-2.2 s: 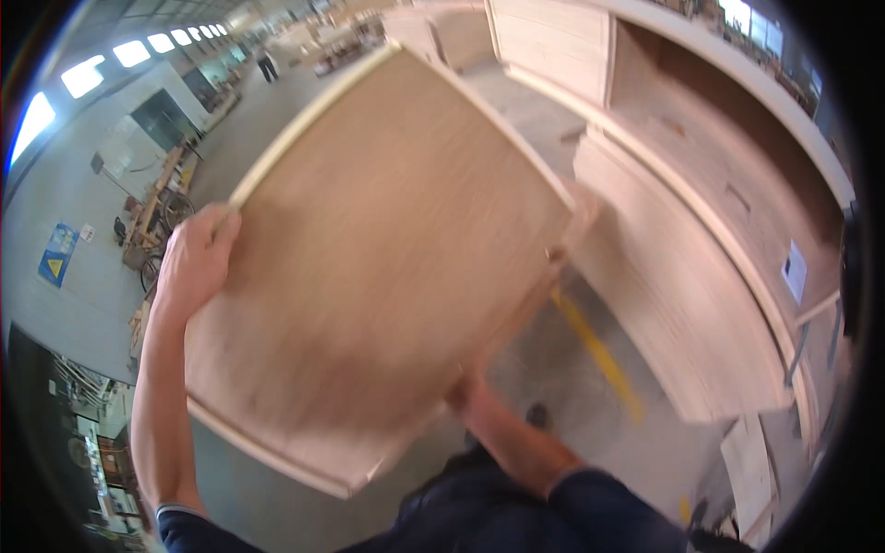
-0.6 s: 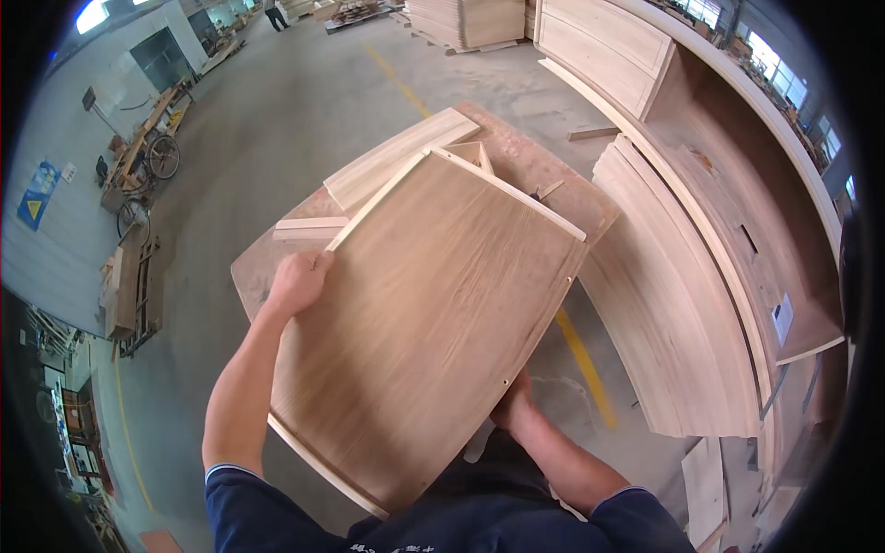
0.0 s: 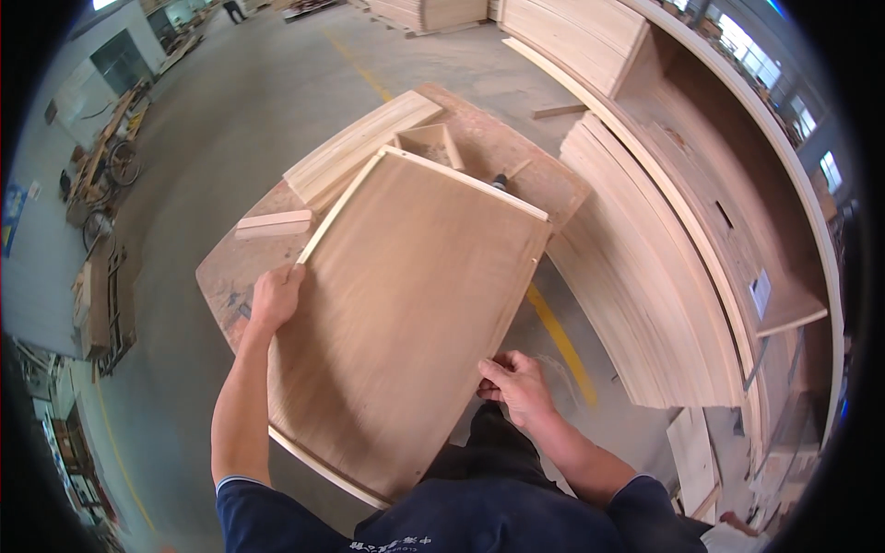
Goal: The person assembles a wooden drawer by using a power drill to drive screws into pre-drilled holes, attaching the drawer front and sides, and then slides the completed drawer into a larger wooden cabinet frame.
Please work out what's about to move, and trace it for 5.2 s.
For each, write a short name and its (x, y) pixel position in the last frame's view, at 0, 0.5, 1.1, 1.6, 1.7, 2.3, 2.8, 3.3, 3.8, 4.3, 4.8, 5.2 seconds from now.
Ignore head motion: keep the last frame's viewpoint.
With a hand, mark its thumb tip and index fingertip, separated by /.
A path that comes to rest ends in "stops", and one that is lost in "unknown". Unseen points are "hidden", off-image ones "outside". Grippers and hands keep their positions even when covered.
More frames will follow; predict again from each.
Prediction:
wooden drawer frame: (398, 315) (399, 320) (400, 318) (400, 319) (398, 320) (401, 307) (395, 303) (298, 216) (265, 194) (295, 210) (321, 263) (347, 310)
thin wooden drawer bottom panel: (401, 318) (398, 326) (400, 323) (400, 323) (399, 325) (404, 309) (400, 306) (302, 221) (300, 241) (311, 252) (323, 265) (351, 313)
left hand: (300, 266)/(296, 281) (299, 263)/(291, 278) (298, 262)/(291, 277) (297, 266)/(290, 283) (297, 265)/(289, 281) (290, 279)/(281, 297) (245, 441)/(251, 427) (161, 491)/(151, 448) (124, 449)/(125, 414) (146, 402)/(156, 380) (176, 367)/(192, 345) (219, 376)/(245, 370)
right hand: (487, 361)/(489, 361) (494, 370)/(497, 364) (498, 372)/(498, 368) (495, 375)/(497, 371) (490, 378)/(494, 371) (524, 196)/(516, 202) (493, 215)/(476, 231) (517, 104)/(483, 108) unknown

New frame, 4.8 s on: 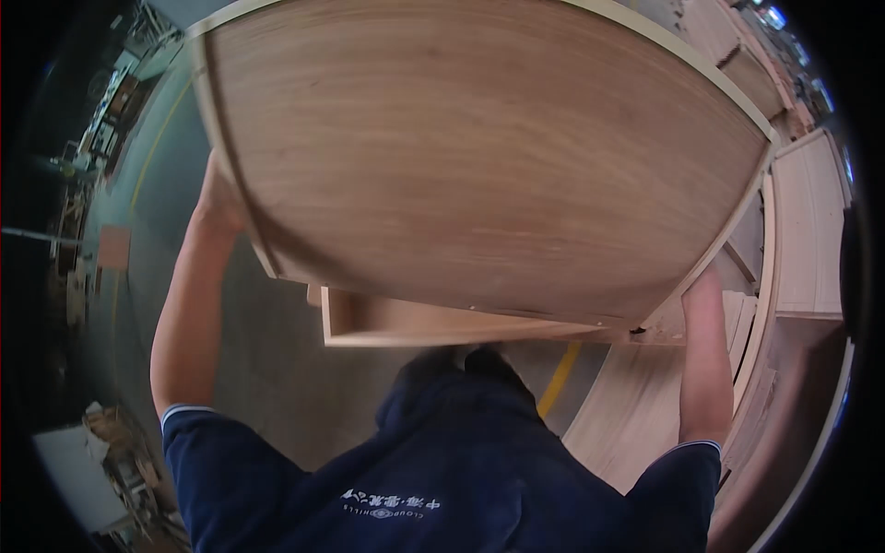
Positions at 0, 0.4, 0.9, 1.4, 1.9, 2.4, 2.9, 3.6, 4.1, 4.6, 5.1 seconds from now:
wooden drawer frame: (470, 159) (468, 218) (463, 217) (440, 97) (439, 133) (441, 127) (439, 122) (451, 209) (426, 222) (452, 209) (458, 196)
thin wooden drawer bottom panel: (470, 163) (474, 223) (466, 224) (438, 106) (451, 195) (450, 181) (445, 152) (447, 217) (422, 226) (453, 217) (476, 197)
teal cordless drill: (638, 286) (638, 286) (638, 286) (638, 286) (638, 286) (638, 286) (638, 286) (638, 286) (632, 272) (732, 268) (281, 389)
left hand: (234, 125)/(273, 114) (272, 163)/(305, 175) (275, 192)/(301, 204) (119, 196)/(185, 136) (198, 211)/(226, 173) (205, 188)/(232, 167) (206, 168)/(236, 150) (252, 154)/(288, 178) (266, 253)/(257, 237) (320, 323)/(301, 280) (324, 337)/(309, 318)

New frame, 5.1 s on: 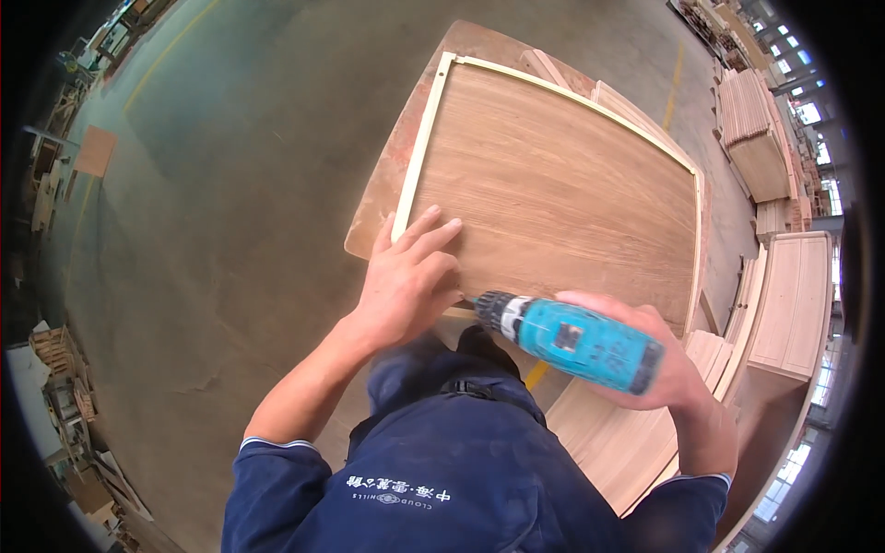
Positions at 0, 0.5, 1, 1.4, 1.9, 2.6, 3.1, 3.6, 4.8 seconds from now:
wooden drawer frame: (553, 194) (554, 184) (554, 192) (554, 185) (538, 191) (542, 209) (542, 209) (545, 218) (561, 159)
thin wooden drawer bottom panel: (553, 198) (557, 189) (549, 198) (549, 186) (526, 194) (513, 218) (513, 218) (527, 225) (531, 240)
teal cordless drill: (574, 339) (550, 320) (509, 320) (523, 321) (736, 322) (661, 305) (704, 292) stops
left hand: (449, 294)/(450, 272) (455, 295)/(454, 282) (438, 285)/(450, 274) (444, 287)/(446, 276) (470, 276)/(470, 270) (699, 214)/(703, 203) (490, 261)/(501, 190) (360, 172)/(376, 175) (404, 171)/(376, 147)
right hand: (597, 379)/(582, 299) (573, 365)/(551, 278) (529, 344)/(498, 297) (538, 343)/(505, 297) (698, 361)/(720, 296) (649, 324)/(668, 301) (693, 210)/(683, 200) (706, 230)/(682, 210) (691, 197)/(683, 183)

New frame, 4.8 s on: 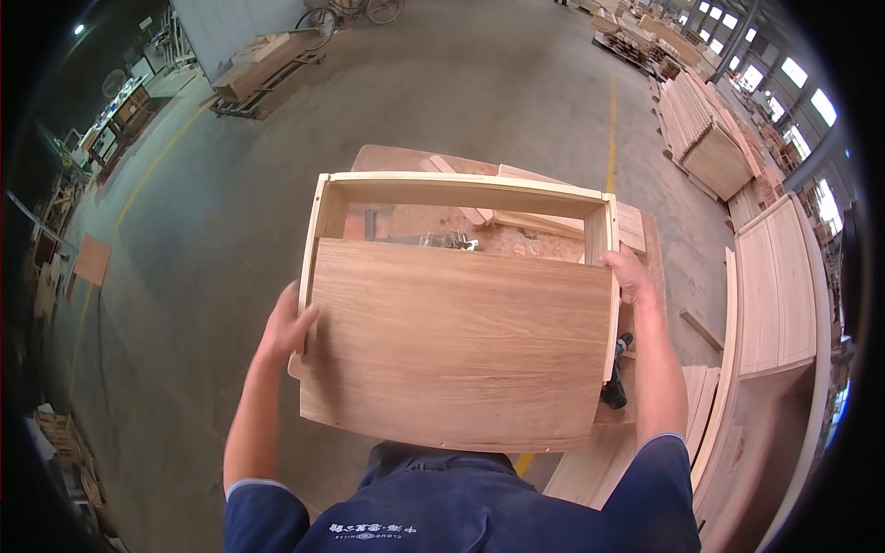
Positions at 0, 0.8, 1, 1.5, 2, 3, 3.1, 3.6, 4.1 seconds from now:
wooden drawer frame: (460, 263) (445, 264) (470, 215) (505, 94) (166, 193) (300, 247) (309, 255) (299, 271) (291, 289)
thin wooden drawer bottom panel: (456, 343) (443, 335) (458, 338) (383, 351) (187, 408) (181, 351) (187, 347) (177, 311) (164, 256)
left hand: (311, 311)/(291, 292) (421, 425)/(422, 397) (420, 444)/(423, 407) (329, 458)/(339, 418) (179, 465)/(181, 455) (158, 389)/(164, 392) (161, 384)/(167, 387) (149, 356)/(152, 357) (129, 292)/(139, 289)
right hand: (599, 254)/(594, 241) (498, 190)/(508, 180) (538, 133)/(552, 127) unknown

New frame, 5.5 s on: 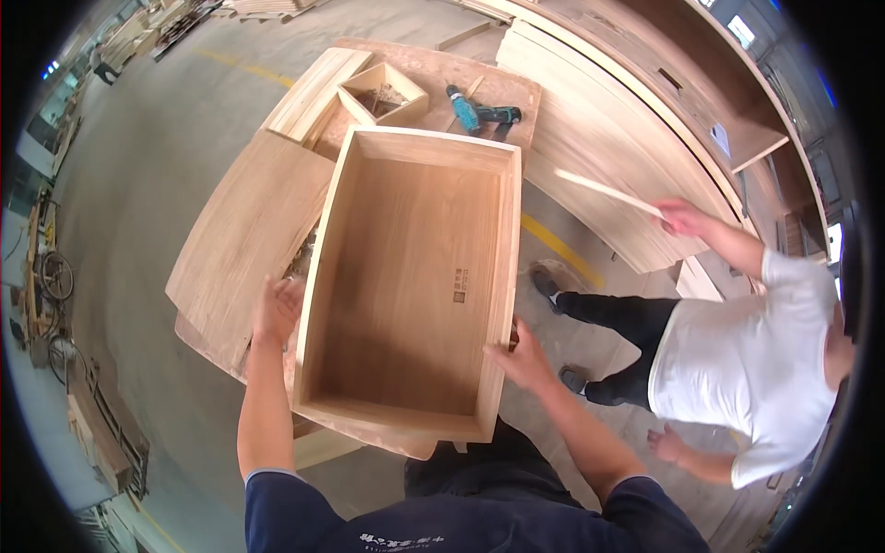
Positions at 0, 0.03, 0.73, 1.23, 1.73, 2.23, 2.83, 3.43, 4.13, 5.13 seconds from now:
wooden drawer with stamped logo: (411, 281) (409, 278) (324, 283) (352, 279) (364, 255) (378, 228) (436, 241) (413, 264) (421, 248) (412, 265)
teal cordless drill: (477, 113) (477, 113) (477, 113) (477, 113) (477, 113) (477, 113) (477, 113) (477, 113) (464, 117) (586, 150)
left hand: (266, 279)/(282, 275) (277, 280)/(293, 279) (222, 394)/(226, 324) (368, 440)/(343, 326) (423, 365)/(403, 262) (442, 334)/(407, 245) (527, 348)/(511, 267) (512, 342)/(506, 298) (522, 261)/(504, 227) (527, 194)/(521, 184)
right hand: (496, 348)/(509, 325) (493, 343)/(506, 320) (449, 385)/(454, 392) (429, 312)/(429, 305) (427, 298)/(424, 300) (443, 259)/(417, 253) (510, 245)/(466, 244) (513, 272)/(490, 289) (482, 126)/(461, 100) (605, 179)/(571, 146)

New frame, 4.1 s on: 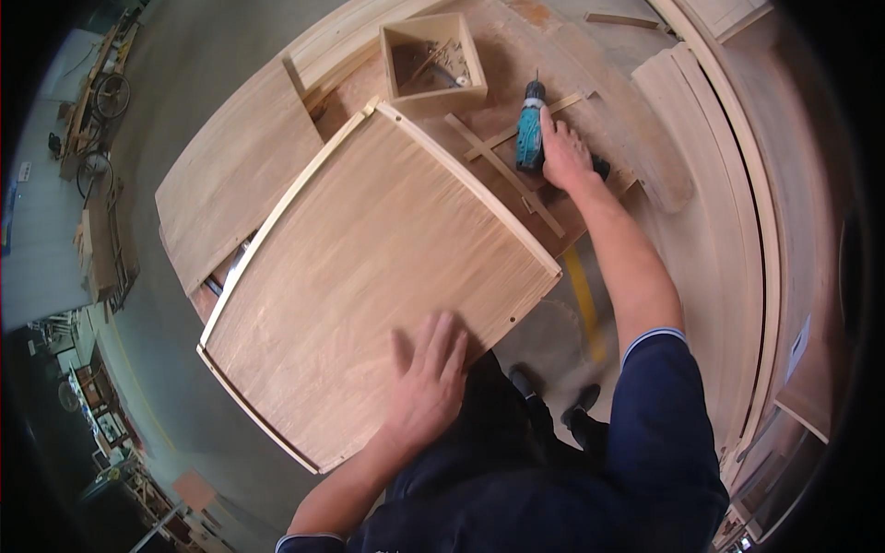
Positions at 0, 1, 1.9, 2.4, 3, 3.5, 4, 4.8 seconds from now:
wooden drawer with stamped logo: (376, 283) (362, 294) stops
teal cordless drill: (534, 135) (573, 410) (537, 426) (528, 518) (325, 530) (294, 538) (269, 540) outside
left hand: (456, 379)/(459, 336) (511, 321)/(511, 307) (511, 319)/(517, 305) (506, 347)/(506, 344) (354, 445)/(369, 452) (353, 438)/(372, 450) (354, 436)/(368, 450) (350, 455)/(352, 464)
right hand: (555, 157)/(547, 108) (589, 413)/(589, 343) (580, 403)/(558, 345) (597, 467)/(583, 406) (406, 527)/(364, 479) (378, 536)/(339, 486) (345, 534)/(312, 490) (411, 549)/(368, 501)

